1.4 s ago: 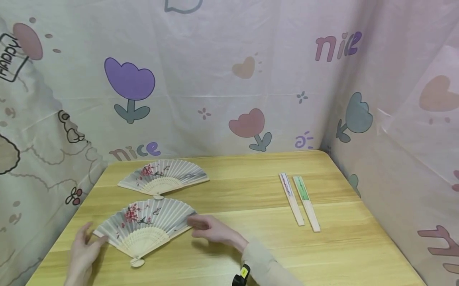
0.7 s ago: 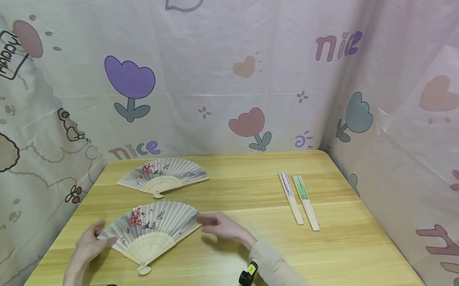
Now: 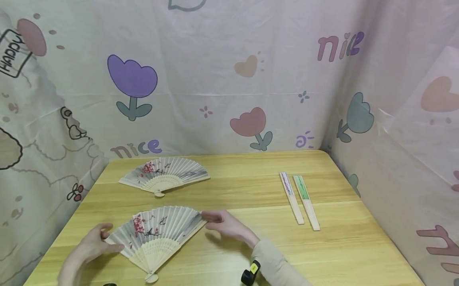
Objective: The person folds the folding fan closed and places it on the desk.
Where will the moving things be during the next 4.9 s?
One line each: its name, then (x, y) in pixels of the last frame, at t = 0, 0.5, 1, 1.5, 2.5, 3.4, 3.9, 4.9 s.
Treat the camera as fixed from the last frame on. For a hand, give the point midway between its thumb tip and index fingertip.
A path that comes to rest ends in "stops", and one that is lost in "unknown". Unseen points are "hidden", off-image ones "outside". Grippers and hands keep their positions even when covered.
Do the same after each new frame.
white folding fan with red blossoms: (155, 238) (157, 239) (161, 239) (164, 235) (171, 210) (199, 187) (209, 186) (219, 191)
left hand: (110, 239) (113, 239) (113, 239) (114, 236) (112, 221) (142, 198) (185, 196) (214, 199)
right hand: (197, 222) (196, 231) (199, 230) (205, 227) (216, 214) (217, 198) (222, 195) (216, 200)

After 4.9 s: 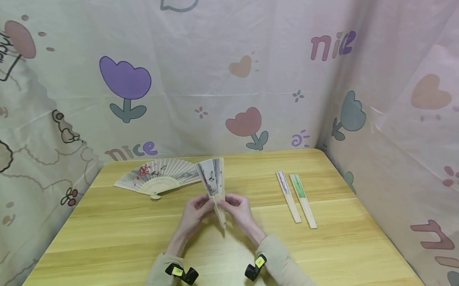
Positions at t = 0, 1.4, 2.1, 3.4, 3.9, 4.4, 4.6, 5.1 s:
white folding fan with red blossoms: (216, 192) (208, 198) (210, 199) (212, 201) (214, 202) (214, 200) (215, 201) (216, 204)
left hand: (210, 200) (201, 190) (202, 190) (201, 186) (202, 186) (206, 187) stops
right hand: (213, 201) (208, 217) (211, 219) (213, 222) (215, 222) (215, 220) (210, 214) (211, 214)

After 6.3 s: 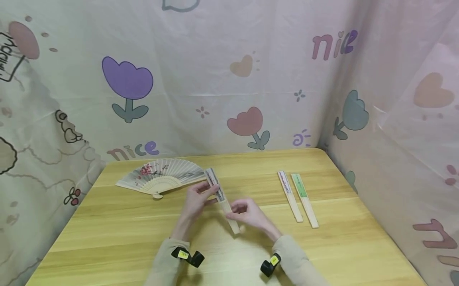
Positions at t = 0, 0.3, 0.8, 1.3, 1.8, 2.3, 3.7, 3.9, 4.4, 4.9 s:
white folding fan with red blossoms: (223, 200) (227, 195) (249, 195) (262, 197) (266, 196) stops
white folding fan with red blossoms: (161, 176) (161, 176) (161, 176) (161, 176) (161, 176) (161, 176) (161, 176) (161, 176) (161, 176) (173, 166)
left hand: (212, 187) (216, 182) (240, 184) (254, 190) (255, 189) (257, 188) (141, 188) (149, 190) (151, 195) (164, 190)
right hand: (222, 216) (233, 218) (252, 218) (265, 218) (268, 217) (271, 213) (238, 200) (235, 201) (232, 203) (218, 206)

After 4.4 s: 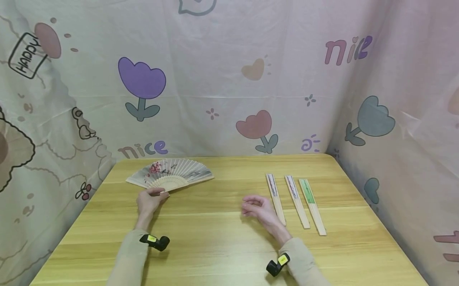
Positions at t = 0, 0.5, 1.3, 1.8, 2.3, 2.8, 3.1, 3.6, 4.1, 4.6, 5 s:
white folding fan with red blossoms: (169, 176) (182, 166) (226, 173) (229, 172) (227, 171) (229, 177) (229, 180) (228, 185) (222, 191) stops
left hand: (159, 193) (172, 189) (219, 201) (222, 195) (220, 195) (221, 197) (225, 199) (222, 192) (215, 184) (212, 180) (212, 179)
right hand: (238, 205) (225, 208) (226, 196) (232, 196) (234, 194) (230, 195) (228, 196) (227, 203) (223, 208) stops

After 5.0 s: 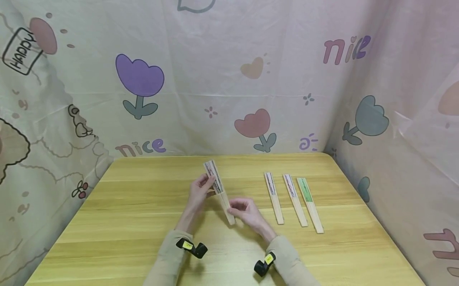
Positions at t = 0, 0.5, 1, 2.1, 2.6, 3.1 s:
white folding fan with red blossoms: (220, 192) (221, 193) (224, 197) (225, 197) (239, 197) (251, 197)
left hand: (210, 177) (212, 177) (213, 177) (216, 178) (231, 180) (240, 182)
right hand: (222, 210) (220, 208) (220, 208) (224, 220) (240, 217) (251, 212)

